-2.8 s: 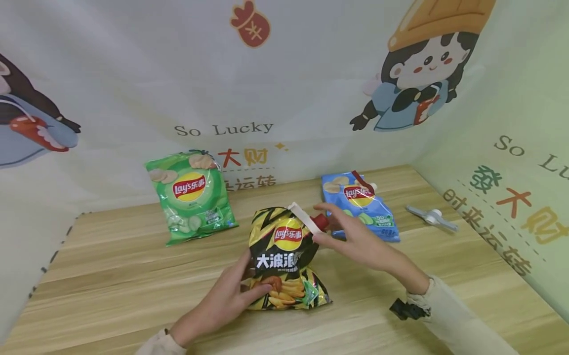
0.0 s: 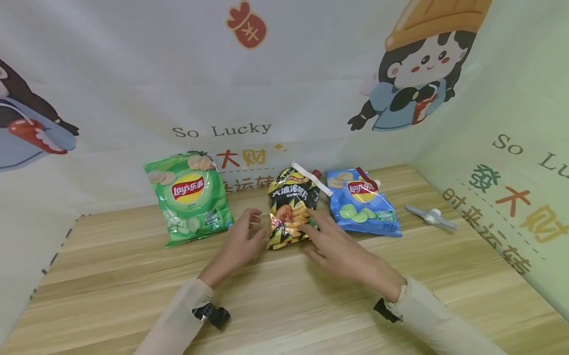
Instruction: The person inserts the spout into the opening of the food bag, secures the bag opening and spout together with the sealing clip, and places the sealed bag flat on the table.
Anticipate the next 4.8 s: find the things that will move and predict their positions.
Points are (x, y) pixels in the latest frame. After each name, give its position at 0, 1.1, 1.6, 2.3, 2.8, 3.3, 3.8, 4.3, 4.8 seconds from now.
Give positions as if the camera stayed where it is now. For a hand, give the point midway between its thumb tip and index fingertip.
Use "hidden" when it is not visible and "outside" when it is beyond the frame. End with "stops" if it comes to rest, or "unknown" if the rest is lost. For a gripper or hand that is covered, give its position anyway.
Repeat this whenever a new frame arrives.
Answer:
green Lay's chip bag: (189, 197) (189, 197) (189, 196) (188, 198) (195, 206) (196, 207) (201, 202) (219, 204) (236, 224)
left hand: (259, 217) (193, 211) (169, 209) (169, 215) (178, 220) (182, 221) (190, 217) (205, 221) (222, 240)
right hand: (293, 234) (227, 210) (222, 220) (218, 221) (221, 225) (223, 222) (230, 217) (250, 224) (269, 244)

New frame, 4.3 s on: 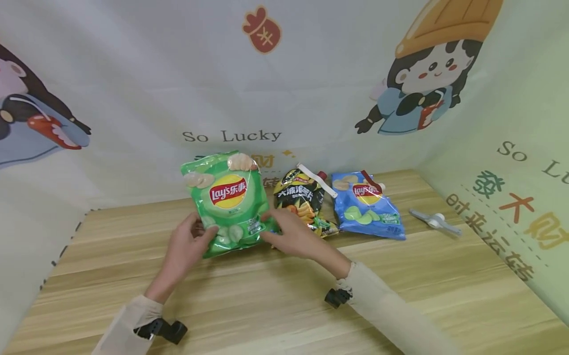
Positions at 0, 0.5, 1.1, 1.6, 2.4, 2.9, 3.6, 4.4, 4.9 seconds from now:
green Lay's chip bag: (228, 202) (244, 222) (271, 257) (275, 260) (277, 258) stops
white capped spout: (437, 220) (437, 220) (437, 220) (437, 220) (437, 220) (437, 220) (439, 220) (437, 212) (408, 201)
grey sealing clip: (436, 224) (436, 224) (436, 224) (436, 224) (436, 224) (436, 224) (437, 222) (433, 214) (406, 203)
left hand: (213, 219) (229, 237) (254, 266) (257, 271) (250, 264) (242, 256) (281, 235) (309, 224) (309, 226)
right hand: (256, 222) (275, 243) (296, 276) (311, 266) (383, 195) (415, 192) (436, 226) (428, 217) (405, 208)

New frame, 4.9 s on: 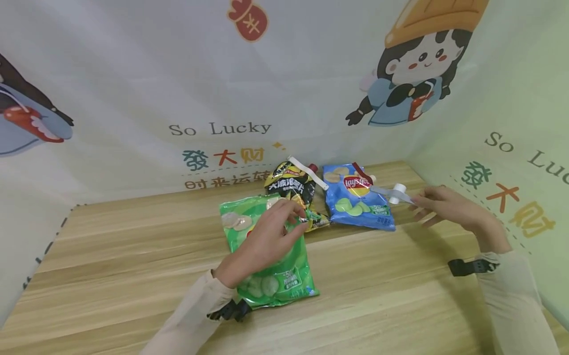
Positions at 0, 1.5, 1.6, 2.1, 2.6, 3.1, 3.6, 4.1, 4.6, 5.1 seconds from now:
white capped spout: (397, 193) (304, 231) (304, 232) (306, 235) (305, 228) (310, 231) (311, 238) (312, 235) (314, 237) (317, 243)
grey sealing clip: (396, 195) (301, 238) (302, 239) (302, 243) (297, 236) (304, 239) (300, 246) (301, 241) (303, 243) (307, 248)
left hand: (300, 219) (275, 234) (276, 236) (278, 240) (278, 237) (280, 236) (278, 239) (282, 238) (284, 238) (285, 245)
right hand: (395, 200) (308, 242) (309, 243) (307, 242) (299, 229) (300, 229) (301, 240) (296, 233) (299, 237) (297, 245)

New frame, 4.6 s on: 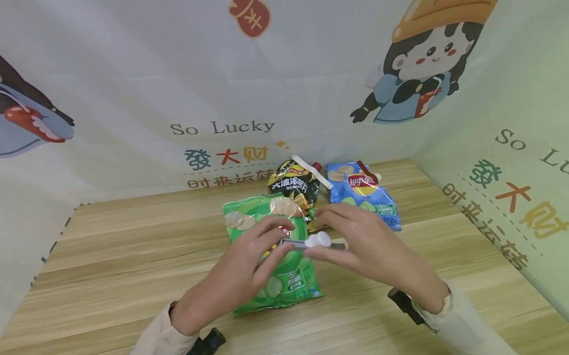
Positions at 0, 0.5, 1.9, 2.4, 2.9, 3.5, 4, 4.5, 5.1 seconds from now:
white capped spout: (319, 241) (321, 247) (313, 236) (313, 242) (318, 240) (314, 244) (310, 243) (310, 239) (311, 210)
grey sealing clip: (308, 247) (311, 252) (299, 255) (292, 235) (300, 256) (288, 309) (261, 318) (250, 326) (252, 325)
left hand: (288, 240) (289, 247) (280, 246) (271, 237) (266, 251) (245, 287) (218, 287) (214, 284) (238, 239)
right hand: (303, 239) (302, 247) (303, 236) (303, 239) (307, 237) (303, 241) (300, 241) (300, 236) (303, 210)

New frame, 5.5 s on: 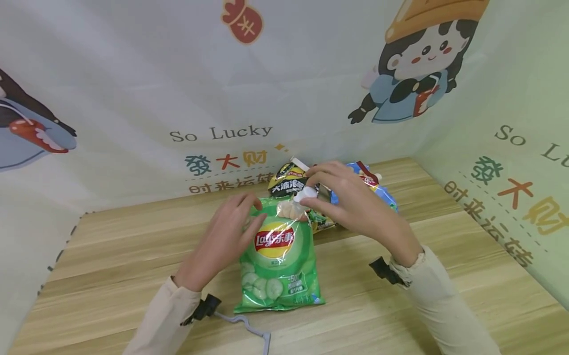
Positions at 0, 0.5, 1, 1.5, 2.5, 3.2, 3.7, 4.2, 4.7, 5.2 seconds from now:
green Lay's chip bag: (277, 252) (280, 252) (276, 252) (274, 241) (272, 244) (266, 251) stops
white capped spout: (306, 196) (312, 191) (313, 192) (312, 190) (307, 198) (297, 209) (294, 211) (292, 211) stops
left hand: (258, 210) (267, 194) (264, 195) (259, 193) (262, 203) (272, 209) (270, 208) (276, 221) (284, 213) (282, 212)
right hand: (297, 196) (303, 190) (305, 189) (306, 185) (299, 195) (290, 207) (288, 210) stops

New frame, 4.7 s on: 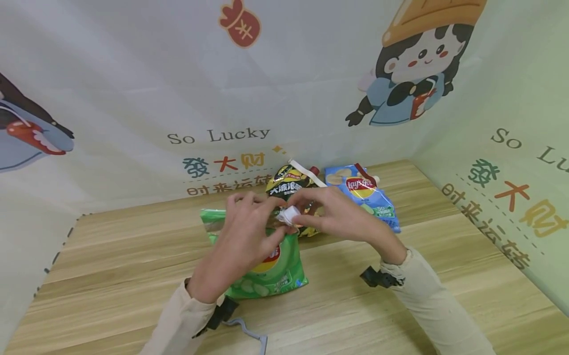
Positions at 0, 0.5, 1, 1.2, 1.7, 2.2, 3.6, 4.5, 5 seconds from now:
green Lay's chip bag: (265, 256) (265, 255) (258, 255) (250, 257) (218, 260) (218, 261) (218, 262) (235, 265) (249, 274)
white capped spout: (288, 215) (287, 215) (281, 212) (273, 213) (239, 213) (239, 214) (238, 215) (247, 213) (266, 219)
grey sealing clip: (251, 332) (251, 332) (251, 332) (251, 332) (251, 332) (247, 332) (284, 262) (260, 227) (258, 230)
left hand: (282, 215) (280, 214) (279, 210) (271, 210) (239, 211) (237, 212) (236, 212) (241, 212) (254, 217)
right hand: (283, 212) (282, 212) (283, 206) (283, 211) (261, 284) (258, 354) (297, 259) (277, 229) (270, 237)

